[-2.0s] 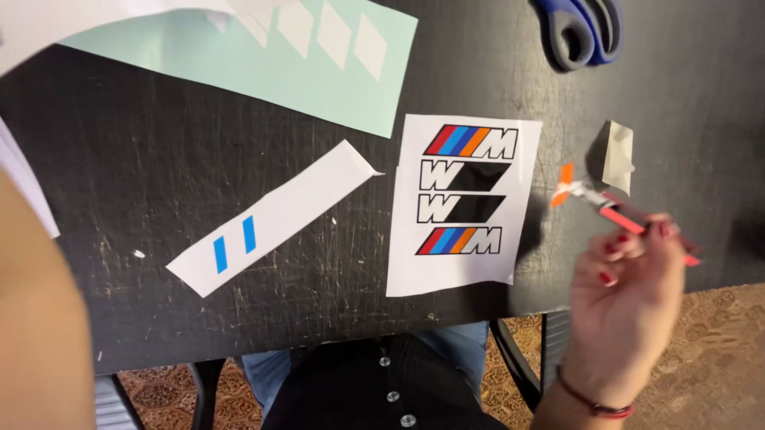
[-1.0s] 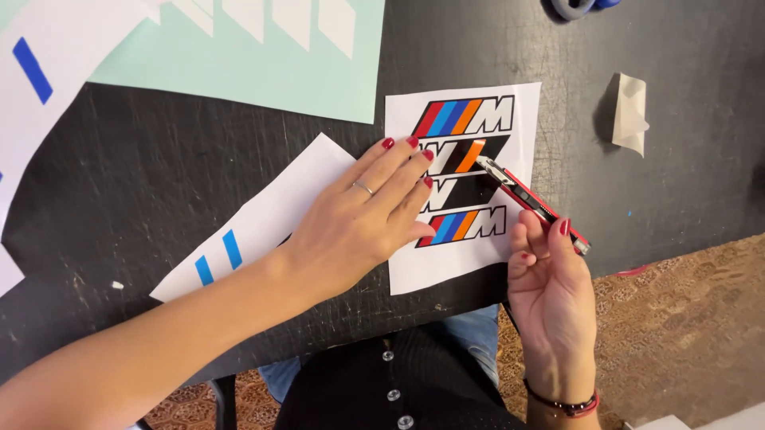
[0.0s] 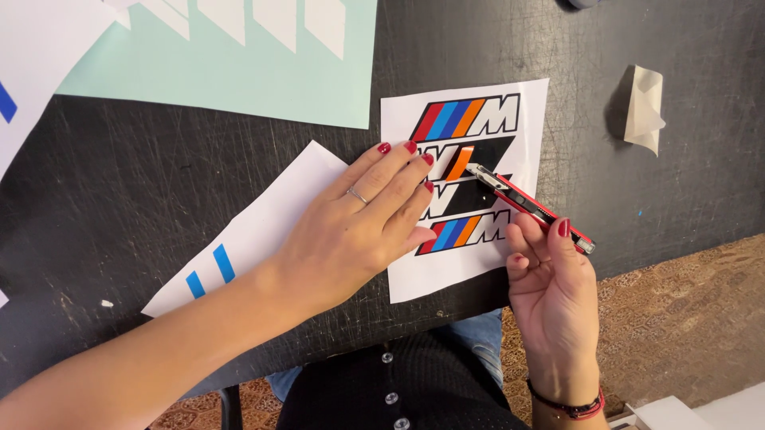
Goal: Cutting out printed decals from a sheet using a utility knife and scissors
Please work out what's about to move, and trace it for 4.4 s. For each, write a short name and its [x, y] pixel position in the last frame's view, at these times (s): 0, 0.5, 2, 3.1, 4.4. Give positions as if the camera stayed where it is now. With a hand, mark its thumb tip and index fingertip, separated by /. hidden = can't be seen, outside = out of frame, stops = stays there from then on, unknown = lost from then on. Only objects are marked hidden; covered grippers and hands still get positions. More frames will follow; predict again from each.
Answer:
red utility knife: [532, 208] [532, 208] [531, 209] [530, 209] [602, 207]
left hand: [440, 227]/[425, 185] [440, 226]/[425, 184] [440, 226]/[426, 184] [448, 198]/[449, 160] [446, 209]/[441, 165]
right hand: [561, 224]/[532, 220] [558, 224]/[530, 217] [555, 226]/[528, 217] [557, 225]/[524, 217] [632, 219]/[618, 221]

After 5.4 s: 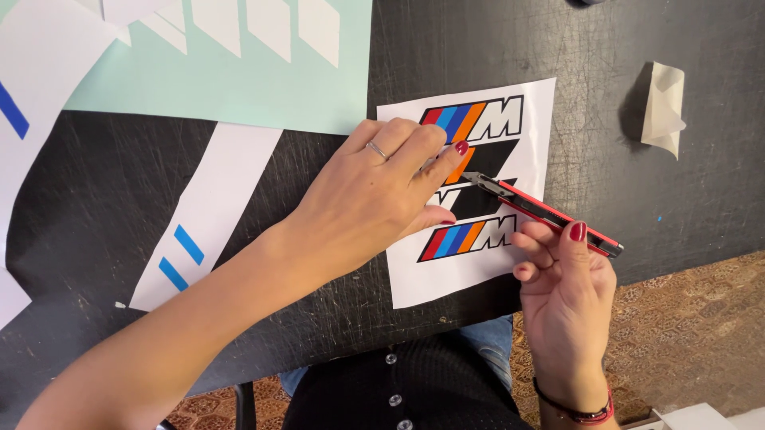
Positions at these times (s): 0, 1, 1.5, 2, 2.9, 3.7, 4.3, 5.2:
red utility knife: [545, 214] [537, 219] [540, 216] [538, 218] [536, 218] [543, 213] [548, 209] [553, 200]
left hand: [452, 220]/[451, 151] [446, 215]/[448, 146] [452, 219]/[431, 166] [452, 221]/[429, 165] [456, 216]/[438, 175] [455, 210]/[442, 178] [452, 209]/[447, 173] [454, 215]/[461, 162]
right hand: [577, 226]/[541, 225] [573, 229]/[542, 234] [571, 230]/[540, 224] [568, 230]/[535, 228] [565, 228]/[528, 227] [572, 220]/[564, 228] [583, 217]/[579, 228] [595, 210]/[574, 218]

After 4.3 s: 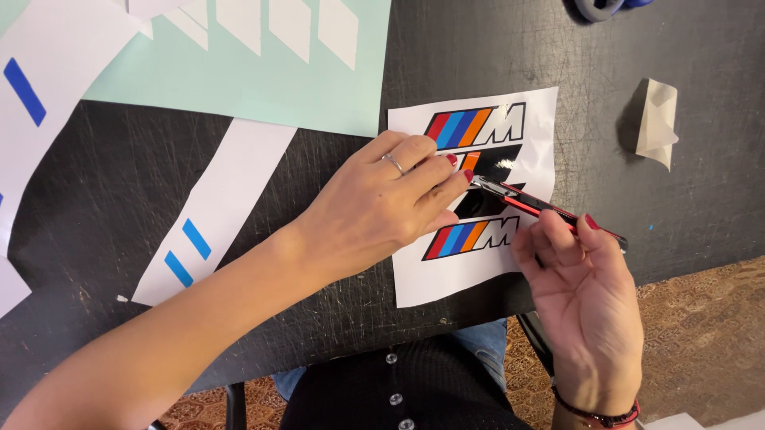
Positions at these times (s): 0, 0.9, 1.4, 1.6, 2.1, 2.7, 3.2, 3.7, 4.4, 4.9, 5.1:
red utility knife: [550, 213] [556, 204] [561, 215] [553, 231] [549, 246] [560, 258] [561, 272] [548, 220] stops
orange stripe decal: [470, 165] [472, 159] [492, 147] [484, 169] [476, 204] [464, 207] [465, 212] [472, 172] stops
left hand: [459, 209]/[457, 174] [460, 216]/[471, 164] [465, 225]/[483, 158] [463, 194]/[462, 159] [468, 207]/[467, 217] [465, 212]/[461, 218] [468, 222]/[426, 233] [454, 205]/[435, 174] stops
right hand: [583, 221]/[580, 232] [595, 215]/[575, 222] [599, 233]/[562, 233] [593, 255]/[549, 253] [579, 263]/[536, 265] [603, 282]/[560, 281] [601, 294]/[574, 293] [577, 238]/[550, 237] [573, 232]/[543, 229] stops

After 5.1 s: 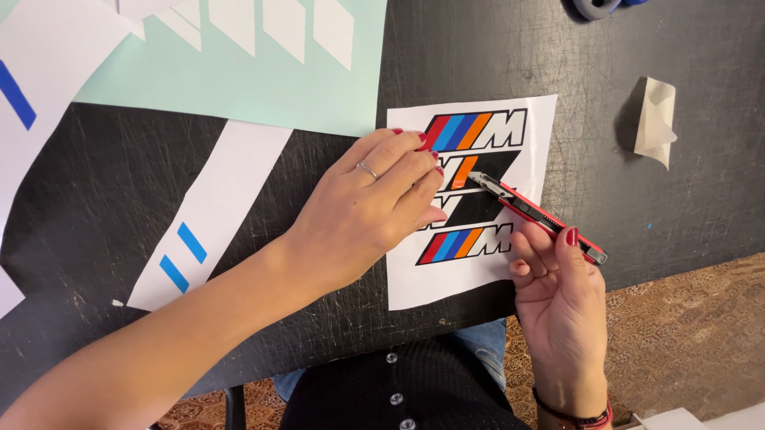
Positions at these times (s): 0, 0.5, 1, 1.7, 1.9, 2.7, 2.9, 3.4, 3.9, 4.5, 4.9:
red utility knife: [540, 217] [540, 217] [538, 218] [538, 218] [538, 218] [539, 217] [539, 218] [590, 238] [620, 137] [573, 120] [574, 119]
orange stripe decal: [464, 173] [463, 173] [463, 172] [463, 172] [464, 172] [463, 178] [462, 179] [461, 183] [465, 175] [470, 166] [473, 161]
left hand: [448, 207]/[434, 172] [447, 209]/[434, 172] [448, 203]/[444, 165] [446, 200]/[443, 168] [442, 187]/[455, 165] [456, 220]/[459, 153] [457, 219]/[456, 155] [455, 215]/[465, 153] [456, 211]/[470, 150] [459, 215]/[475, 154] [456, 222]/[468, 160]
right hand: [567, 232]/[539, 227] [567, 232]/[538, 229] [566, 235]/[533, 227] [567, 234]/[533, 229] [566, 233]/[534, 229] [565, 232]/[538, 229] [566, 233]/[536, 230] [615, 249]/[583, 254] [633, 180]/[640, 163] [553, 178]/[576, 156] [553, 178]/[577, 153]

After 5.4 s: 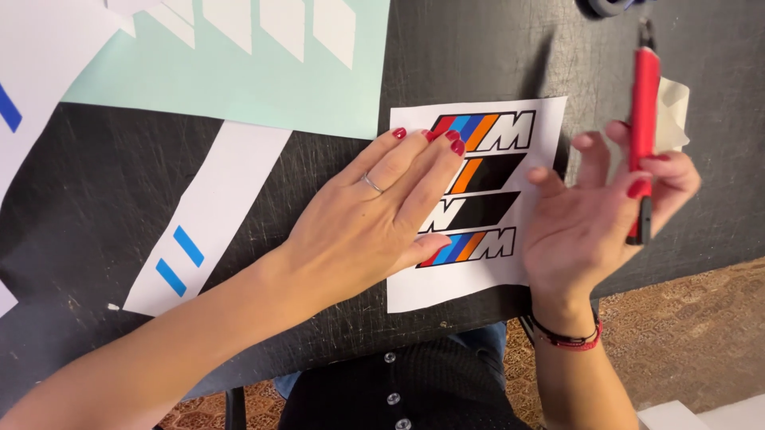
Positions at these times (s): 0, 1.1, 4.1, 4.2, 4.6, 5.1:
red utility knife: [643, 134] [652, 138] [633, 208] [632, 202] [661, 186] [711, 229]
left hand: [449, 231]/[455, 151] [428, 272]/[414, 222] unknown
right hand: [629, 175]/[644, 167] [589, 239]/[604, 188] [596, 275]/[631, 215] [634, 278]/[632, 194] [707, 307]/[635, 244] [738, 278]/[713, 278]

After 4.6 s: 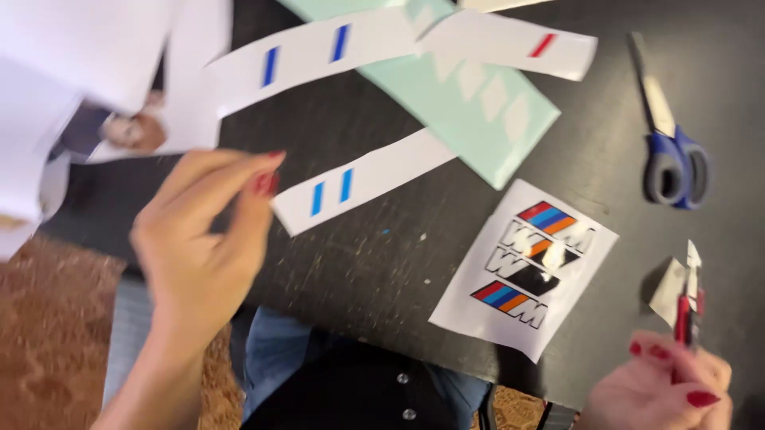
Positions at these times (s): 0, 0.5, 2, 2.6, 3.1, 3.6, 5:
red utility knife: [690, 308] [709, 363] [438, 170] [424, 162] [426, 162] [422, 166] [435, 170]
white backing strip with dark blue stripes: [317, 50] [317, 50] [385, 123] stops
left hand: [257, 171]/[277, 156] [340, 250]/[353, 236] [346, 178]/[327, 144] [352, 179]/[335, 149] [351, 181]/[334, 151] [351, 183]/[335, 150] [351, 178]/[338, 144]
right hand: [711, 395]/[655, 351] [723, 405]/[703, 402] [451, 167]/[428, 175] [436, 166]/[408, 166] [437, 167]/[412, 167] [428, 170]/[403, 169] [445, 181]/[418, 185]

